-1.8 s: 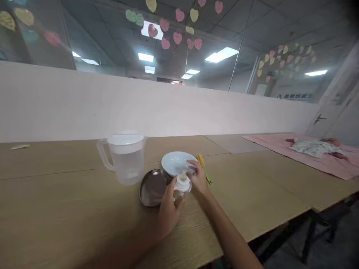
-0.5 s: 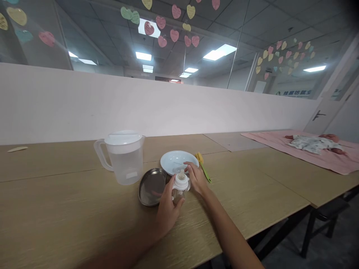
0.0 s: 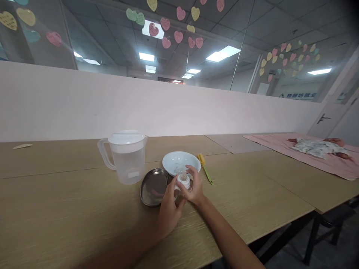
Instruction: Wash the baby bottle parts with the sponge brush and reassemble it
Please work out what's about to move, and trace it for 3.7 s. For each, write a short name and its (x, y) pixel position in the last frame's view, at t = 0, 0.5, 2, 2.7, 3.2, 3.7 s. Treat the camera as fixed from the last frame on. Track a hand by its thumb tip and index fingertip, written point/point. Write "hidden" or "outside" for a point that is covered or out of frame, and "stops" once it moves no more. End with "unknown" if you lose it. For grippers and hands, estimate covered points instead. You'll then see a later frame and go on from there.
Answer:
white bottle collar ring: (183, 181) (184, 179) (185, 182) (190, 170) (201, 158) (202, 157)
clear silicone nipple: (183, 176) (184, 175) (187, 179) (190, 173) (208, 161) (209, 160)
right hand: (179, 183)/(186, 167) (181, 182)/(183, 167) (196, 171)/(189, 168) (194, 172)/(193, 167) (203, 160)/(201, 156) (204, 161)/(204, 157)

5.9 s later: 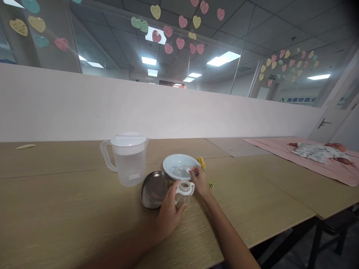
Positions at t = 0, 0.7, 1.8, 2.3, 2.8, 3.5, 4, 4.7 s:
white bottle collar ring: hidden (194, 170) (189, 181) (192, 186) (187, 182) (205, 167) (193, 173) hidden
clear silicone nipple: hidden hidden (188, 186) (189, 186) (183, 180) (161, 159) (168, 169) (181, 172)
left hand: (182, 205)/(181, 181) (182, 205)/(181, 181) (192, 187)/(191, 172) (189, 187)/(195, 177) (184, 181)/(185, 176) (168, 158)/(171, 160) (172, 170)/(171, 164) (177, 173)/(180, 166)

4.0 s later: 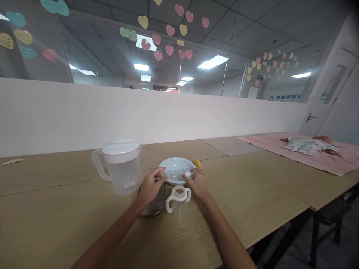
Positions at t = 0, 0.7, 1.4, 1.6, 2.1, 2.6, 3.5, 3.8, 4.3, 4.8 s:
clear silicone nipple: (163, 174) (175, 177) (177, 177) stops
left hand: (167, 175)/(166, 169) (171, 178)/(174, 170) (175, 179)/(175, 175) (174, 180)/(177, 176) (171, 179)/(175, 183) (170, 177)/(174, 180) (173, 179)/(177, 175) (173, 178)/(176, 175) (174, 178)/(177, 176) (175, 180)/(180, 178)
right hand: (184, 175)/(188, 172) (183, 175)/(179, 178) (182, 181)/(180, 178) (182, 183)/(178, 177) (182, 181)/(179, 180) stops

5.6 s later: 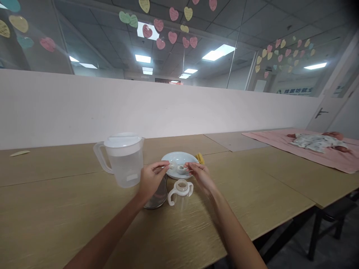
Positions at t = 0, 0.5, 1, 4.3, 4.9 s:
translucent plastic pitcher: (125, 160) (125, 160) (125, 160) (145, 150) (145, 149)
left hand: (169, 167)/(170, 165) (169, 170)/(170, 168) (174, 165)/(177, 163) (161, 161)/(156, 135) unknown
right hand: (189, 164)/(185, 165) (187, 166)/(187, 168) (194, 161)/(195, 170) (198, 168)/(197, 165) (198, 168)/(197, 165)

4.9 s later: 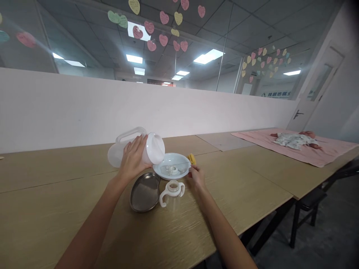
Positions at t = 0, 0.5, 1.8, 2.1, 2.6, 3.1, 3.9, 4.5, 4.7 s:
translucent plastic pitcher: (137, 152) (136, 151) (135, 151) (142, 157) (140, 163) (140, 163) (141, 163) (137, 156) (121, 155)

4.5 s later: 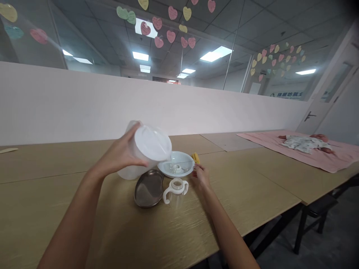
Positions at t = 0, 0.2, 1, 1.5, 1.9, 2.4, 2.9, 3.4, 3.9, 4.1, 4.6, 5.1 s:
thin bottle straw with white end: (172, 167) (172, 167) (172, 167) (172, 167) (172, 167) hidden hidden hidden hidden hidden hidden (174, 147)
translucent plastic pitcher: (142, 152) (127, 150) (118, 160) stops
yellow sponge brush with green handle: (197, 159) (197, 159) (197, 159) (197, 159) (198, 162) (197, 159) (197, 159) (197, 159) (196, 160) (195, 159) (194, 159) (206, 160)
left hand: (151, 161)/(142, 123) (134, 142)/(103, 118) (129, 146)/(87, 134) (128, 149)/(86, 131) (143, 157)/(127, 137) (178, 170)/(179, 173) (176, 170)/(179, 172) (180, 167)/(181, 167) (181, 169)/(179, 173) (180, 170)/(181, 172) (180, 171)/(179, 174) (173, 157)/(175, 153)
right hand: (194, 166)/(193, 164) (195, 166)/(193, 164) (194, 167)/(194, 165) (200, 166)/(198, 168) (202, 174)/(202, 170) (200, 173)/(200, 166) (200, 172)/(200, 166) (199, 172)/(200, 166) (199, 172)/(199, 167) (199, 172)/(198, 167) (198, 173)/(198, 167) (204, 172)/(205, 166)

